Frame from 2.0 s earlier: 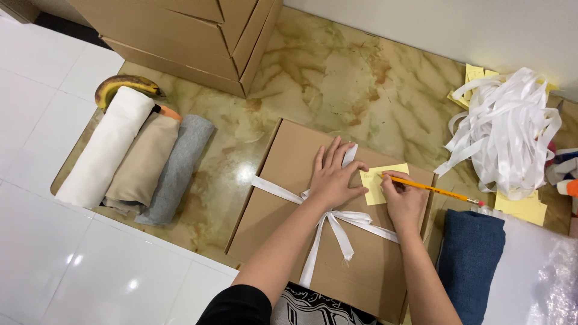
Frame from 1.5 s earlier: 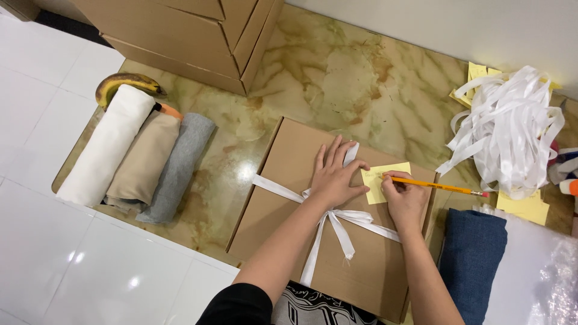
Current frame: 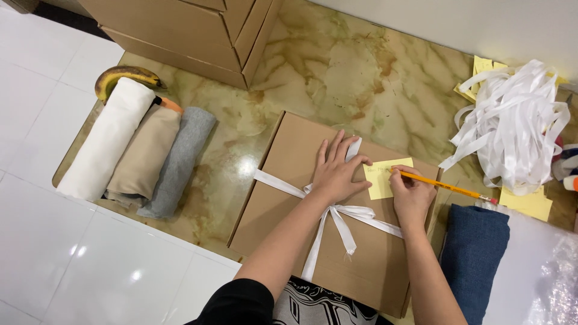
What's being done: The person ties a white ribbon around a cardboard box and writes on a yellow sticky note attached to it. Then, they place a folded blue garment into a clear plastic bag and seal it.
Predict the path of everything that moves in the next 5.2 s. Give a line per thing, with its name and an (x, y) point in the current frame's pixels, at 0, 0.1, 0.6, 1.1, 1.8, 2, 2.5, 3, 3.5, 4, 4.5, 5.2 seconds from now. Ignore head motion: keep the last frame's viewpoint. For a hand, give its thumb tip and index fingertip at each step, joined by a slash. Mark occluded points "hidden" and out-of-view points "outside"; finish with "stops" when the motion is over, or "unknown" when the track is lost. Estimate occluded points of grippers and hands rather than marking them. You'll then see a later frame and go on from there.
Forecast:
orange pencil: (443, 185) (442, 184) (444, 185) (446, 188) (451, 184) (451, 186) (454, 185) (456, 187) (462, 189) (460, 190) (463, 189) (428, 191)
right hand: (396, 172)/(395, 168) (397, 172)/(395, 169) (398, 172)/(396, 169) (402, 170)/(400, 165) (402, 172)/(401, 168) (403, 171)/(402, 167) (405, 170)/(404, 167) (408, 170)/(407, 166) (413, 171)/(412, 167) (415, 172)/(414, 169) (417, 170)/(417, 168) (382, 179)/(381, 174)

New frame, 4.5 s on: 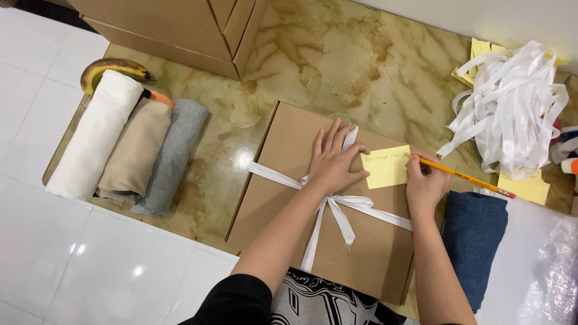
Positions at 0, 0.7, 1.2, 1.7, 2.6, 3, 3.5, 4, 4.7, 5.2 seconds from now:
orange pencil: (461, 176) (426, 179) (424, 180) (429, 178) (469, 213) (471, 209) (470, 206) (460, 209) (429, 192) (419, 193)
right hand: (415, 158)/(414, 155) (380, 168)/(379, 163) (379, 167)/(378, 163) (383, 168)/(381, 164) (426, 180)/(424, 176) (424, 181)/(422, 177) (422, 179)/(419, 175) (411, 183)/(410, 180) (384, 169)/(387, 163) (378, 175)/(377, 170)

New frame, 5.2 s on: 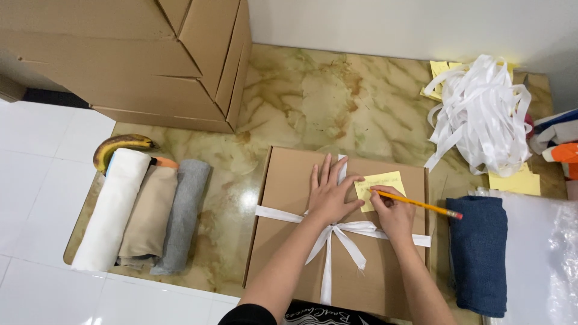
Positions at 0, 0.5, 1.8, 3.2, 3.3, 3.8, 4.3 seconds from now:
orange pencil: (415, 202) (418, 199) (425, 196) (433, 198) (428, 200) (437, 198) (439, 199)
right hand: (373, 193)/(372, 189) (376, 194)/(373, 190) (380, 192)/(378, 187) (389, 187)/(387, 184) (385, 188)/(384, 184) (393, 186)/(393, 182) (395, 188)/(393, 184)

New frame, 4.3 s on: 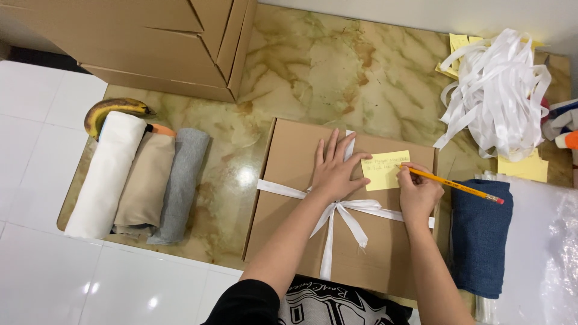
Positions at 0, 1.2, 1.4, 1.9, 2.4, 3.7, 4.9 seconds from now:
orange pencil: (450, 183) (466, 172) (461, 169) stops
yellow sticky note: (386, 171) (386, 171) (386, 171) (376, 176) (383, 168) (369, 166) (370, 16)
left hand: (369, 182)/(368, 158) (365, 183)/(367, 158) (363, 184)/(366, 156) (360, 185)/(358, 150) (349, 177)/(341, 171) (340, 180)/(350, 160) (338, 183)/(336, 152)
right hand: (405, 170)/(403, 166) (438, 175)/(433, 186) (456, 168)/(457, 168) (395, 165)/(401, 166) (405, 162)/(409, 159) (386, 160)/(392, 159) (421, 242)/(442, 227)

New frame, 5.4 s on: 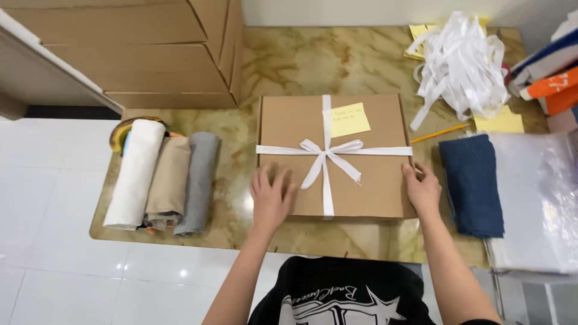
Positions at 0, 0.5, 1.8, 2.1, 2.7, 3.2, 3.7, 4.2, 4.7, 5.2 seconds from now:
cardboard box tied with white ribbon: (332, 153) (335, 142) (325, 49) (326, 48) (321, 54) stops
clear plastic zip bag: (533, 200) (533, 200) (533, 200) (533, 200) (533, 200) (533, 200) (533, 200) (513, 191) (529, 198) outside
left hand: (295, 186)/(287, 172) (309, 206)/(303, 166) (297, 102)/(303, 65) (297, 102)/(301, 60) (312, 160)/(304, 139) (304, 176)/(300, 158) (403, 211)/(405, 200) (514, 264)/(508, 263) (545, 270)/(535, 235) (542, 228)/(514, 212)
right hand: (406, 166)/(415, 164) (379, 217)/(392, 171) (368, 97)/(383, 54) (377, 103)/(410, 77) (380, 184)/(386, 168) (382, 224)/(388, 206) (548, 243)/(552, 236) (574, 252)/outside outside outside

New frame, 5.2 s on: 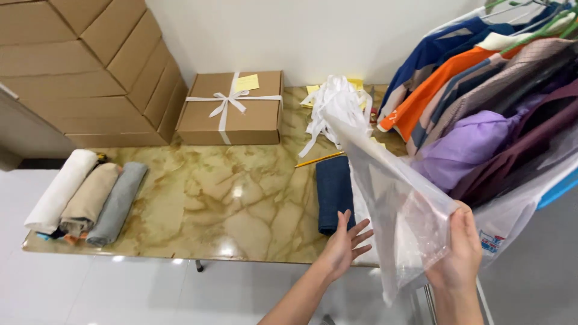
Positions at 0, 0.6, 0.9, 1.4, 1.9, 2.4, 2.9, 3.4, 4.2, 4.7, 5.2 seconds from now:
clear plastic zip bag: (402, 208) (275, 236) (207, 292) outside outside outside outside (279, 324) (296, 324) (290, 315) outside
left hand: (339, 213)/(346, 211) (196, 257)/(198, 253) (161, 323)/outside outside outside outside outside outside outside outside outside
right hand: (459, 211)/(448, 210) (331, 249)/(332, 233) outside outside outside outside outside outside outside outside outside

